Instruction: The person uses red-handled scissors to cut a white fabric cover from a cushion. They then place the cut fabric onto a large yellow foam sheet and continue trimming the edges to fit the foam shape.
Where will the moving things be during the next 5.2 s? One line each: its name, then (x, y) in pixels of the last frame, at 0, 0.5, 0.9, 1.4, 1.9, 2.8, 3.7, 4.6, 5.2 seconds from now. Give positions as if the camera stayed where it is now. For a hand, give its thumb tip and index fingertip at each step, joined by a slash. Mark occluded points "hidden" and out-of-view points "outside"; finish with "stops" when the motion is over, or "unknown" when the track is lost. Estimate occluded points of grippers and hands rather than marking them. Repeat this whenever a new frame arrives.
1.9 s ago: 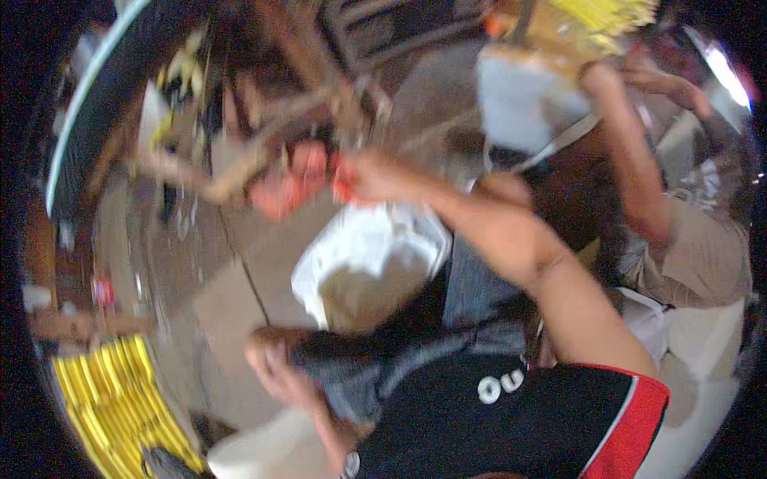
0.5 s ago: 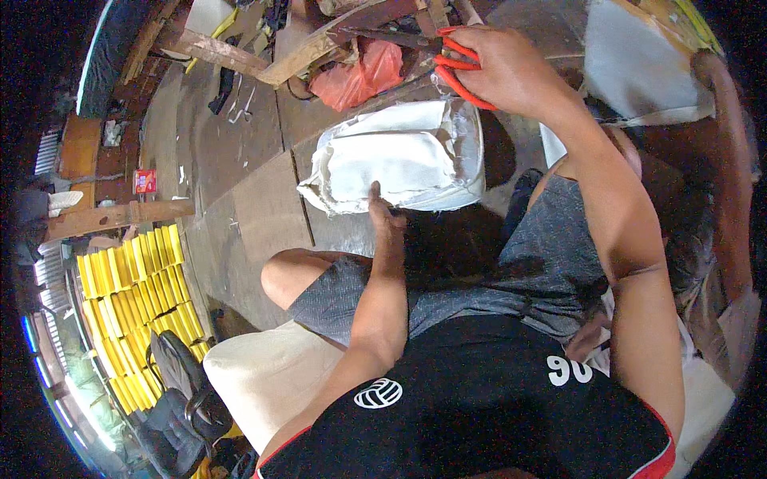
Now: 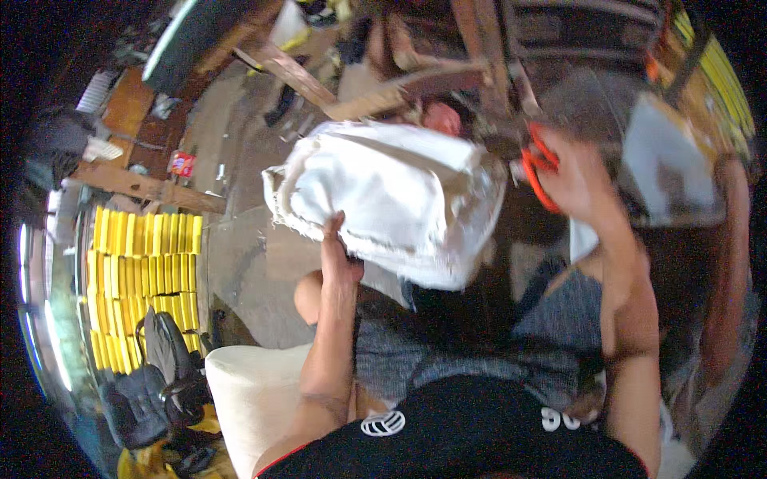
red-handled scissors: (531, 153) (504, 175) (521, 180) (522, 219) outside outside outside outside outside
loose white fabric cover: (383, 201) (394, 174) (383, 155) (364, 183) (192, 201) (175, 248) (150, 197) (190, 51) (214, 14)
left hand: (337, 214)/(352, 206) (381, 203)/(384, 203) (401, 192)/(406, 191) (397, 236)/(381, 238) (220, 239)/(214, 253) (207, 307)/(201, 320) (143, 233)/(154, 234) (178, 91)/(188, 88) (193, 53)/(203, 51)
right hand: (531, 159)/(532, 127) (505, 185)/(517, 170) (519, 177)/(527, 179) (511, 224)/(523, 225) outside outside outside outside (198, 3)/outside

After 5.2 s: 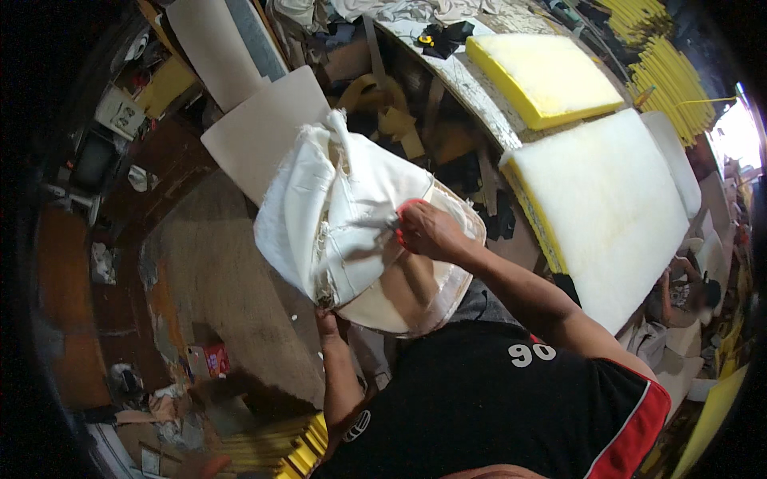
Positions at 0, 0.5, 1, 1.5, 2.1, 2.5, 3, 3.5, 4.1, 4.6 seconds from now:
red-handled scissors: (399, 223) (455, 173) (566, 140) (548, 190) (502, 179) (480, 172) (455, 202) (431, 217) (402, 250) (368, 345)
loose white fabric cover: (360, 228) (337, 179) (355, 78) (400, 12) outside outside (411, 8) stops
left hand: (322, 294)/(330, 283) (291, 218)/(302, 214) (300, 102)/(310, 103) (358, 19)/(369, 21) (404, 14)/(403, 23) (416, 24)/(412, 24) (426, 24)/(425, 25) (470, 1)/(484, 11) outside unknown
right hand: (407, 237)/(410, 221) (464, 188)/(466, 176) (558, 140)/(566, 144) (540, 186)/(552, 193) (496, 175)/(508, 183) (476, 167)/(482, 176) (453, 196)/(455, 211) (426, 210)/(424, 227) (402, 241)/(396, 257) (372, 344)/(363, 343)

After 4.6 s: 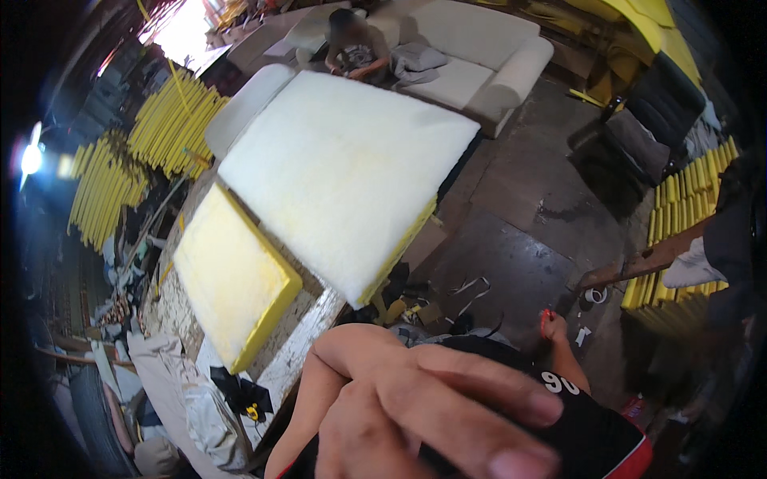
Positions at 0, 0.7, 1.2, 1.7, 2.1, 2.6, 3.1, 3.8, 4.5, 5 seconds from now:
red-handled scissors: (546, 314) hidden hidden (588, 185) (544, 122) (470, 87) (359, 72) (296, 88) (274, 67) (300, 71)
white covered cushion: (246, 108) (246, 108) (246, 108) (246, 108) (246, 108) (246, 108) (246, 108) (246, 108) (245, 87) (240, 95)
left hand: outside (483, 87)/(536, 49) outside (440, 113)/(425, 115) (417, 150)/(395, 154) (429, 151)/(406, 156) (393, 134)/(384, 146) (376, 133)/(371, 149) (372, 132)/(367, 147) (310, 100)/(298, 124)
right hand: (545, 313)/(547, 318) (545, 319)/(549, 328) (572, 238)/(575, 246) (583, 183)/(591, 187) (542, 123)/(544, 123) (465, 89)/(467, 87) (355, 75)/(356, 76) (289, 81)/(297, 92) (269, 67)/(266, 65) (306, 74)/(296, 66)

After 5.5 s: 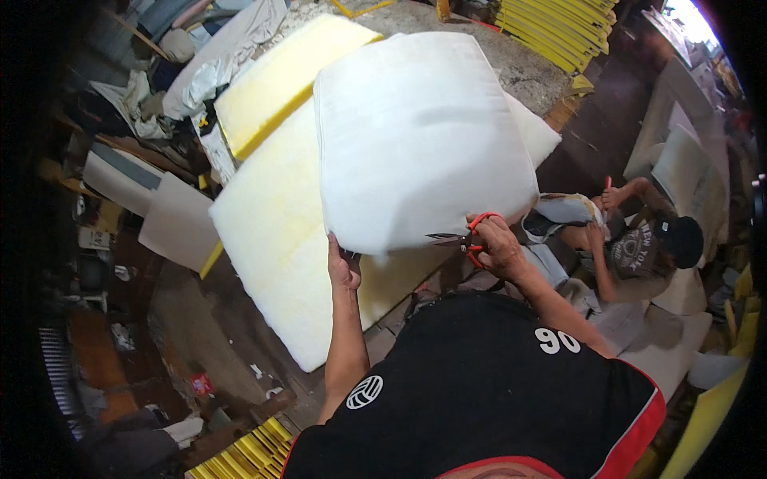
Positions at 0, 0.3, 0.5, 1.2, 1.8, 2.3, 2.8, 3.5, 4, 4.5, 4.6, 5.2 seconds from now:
red-handled scissors: (467, 239) (509, 181) (527, 170) (562, 183) (463, 169) (423, 174) (305, 219) (342, 196) (304, 203) (284, 225) (287, 219) (312, 272)
white covered cushion: (422, 144) (413, 142) (412, 141) (415, 181) (344, 213) (352, 213) (347, 209) (367, 189) (331, 199) (308, 206) (311, 207) (306, 211)
left hand: (328, 232)/(338, 223) (340, 244)/(340, 237) (340, 234)/(343, 235) (404, 318)/(403, 310) (286, 312)/(277, 310) (399, 389)/(399, 392) (389, 407)/(389, 407) (352, 419)/(353, 416) (281, 397)/(284, 397) (258, 357)/(264, 358) (253, 351)/(258, 353) (202, 251)/(206, 250)
right hand: (478, 247)/(472, 226) (504, 192)/(515, 174) (516, 176)/(534, 163) (555, 176)/(563, 189) (451, 180)/(460, 168) (420, 187)/(426, 167) (304, 227)/(309, 208) (341, 200)/(346, 186) (302, 212)/(310, 199) (282, 228)/(284, 216) (284, 227)/(291, 215) (305, 269)/(319, 280)

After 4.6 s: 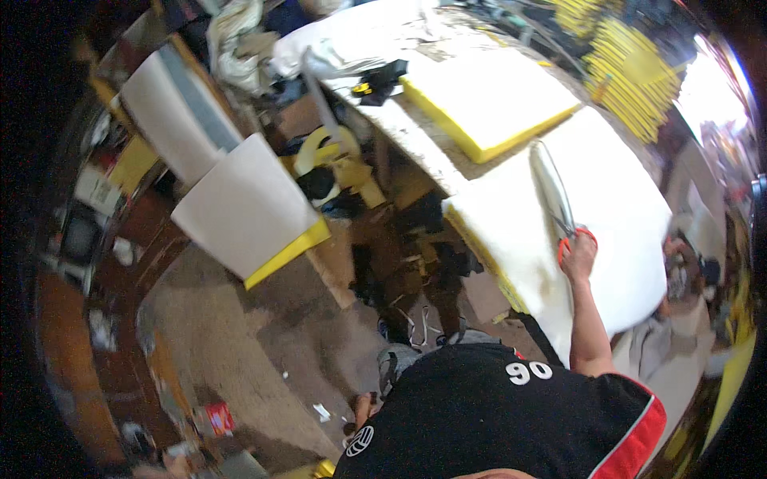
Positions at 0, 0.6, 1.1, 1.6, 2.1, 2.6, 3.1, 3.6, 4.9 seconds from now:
red-handled scissors: (573, 234) (614, 278) (599, 353) (563, 300) (572, 256) (567, 290) (595, 257) (624, 189) (584, 331)
white covered cushion: (593, 228) (593, 230) (593, 229) (594, 227) (635, 93) (563, 191) (574, 177) (574, 135) (559, 213)
left hand: (370, 391)/(371, 393) (340, 252)/(339, 251) (510, 162)/(507, 158) (557, 131)/(555, 140) (614, 59)/(587, 12) (486, 198)/(505, 186) (485, 178)/(495, 146) (475, 132)/(479, 115) (486, 137)/(475, 137)
right hand: (565, 240)/(578, 230) (606, 276)/(620, 284) (608, 336)/(601, 341) (564, 283)/(558, 296) (574, 250)/(570, 251) (580, 288)/(572, 275) (594, 245)/(584, 248) (613, 176)/(611, 168) (588, 318)/(583, 319)

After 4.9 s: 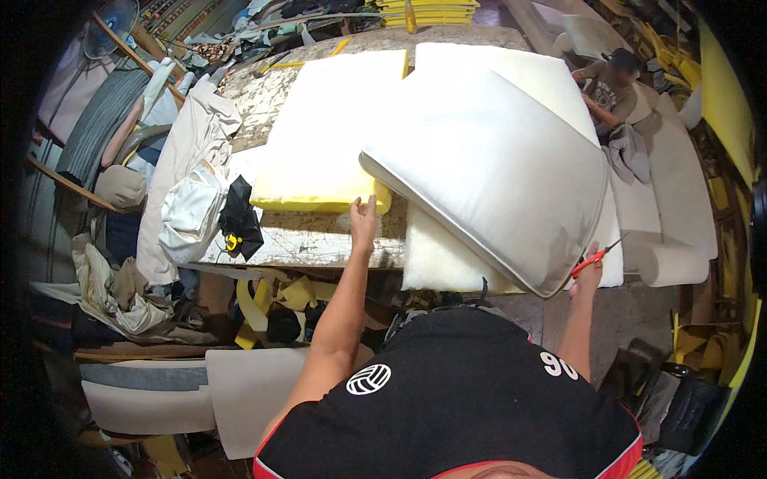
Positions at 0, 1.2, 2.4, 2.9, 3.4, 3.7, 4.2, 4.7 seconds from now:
red-handled scissors: (598, 255) (590, 280) (537, 222) (682, 161) (704, 213) (692, 226) (654, 188) (601, 221)
white covered cushion: (491, 180) (570, 132) (487, 32) (563, 97) (629, 119) (596, 110) (475, 106) (416, 139)
left hand: (374, 195)/(363, 197) (540, 176)/(516, 123) (356, 86)/(337, 27) (486, 221)/(432, 150) (515, 120)/(511, 74) (489, 124)/(385, 93) (307, 135)/(275, 137) (345, 155)/(320, 146)
right hand: (594, 245)/(588, 244) (594, 283)/(581, 285) (544, 215)/(532, 211) (701, 159)/(699, 137) (689, 198)/(702, 187) (668, 209)/(688, 186) (623, 170)/(632, 144) (563, 235)/(572, 207)

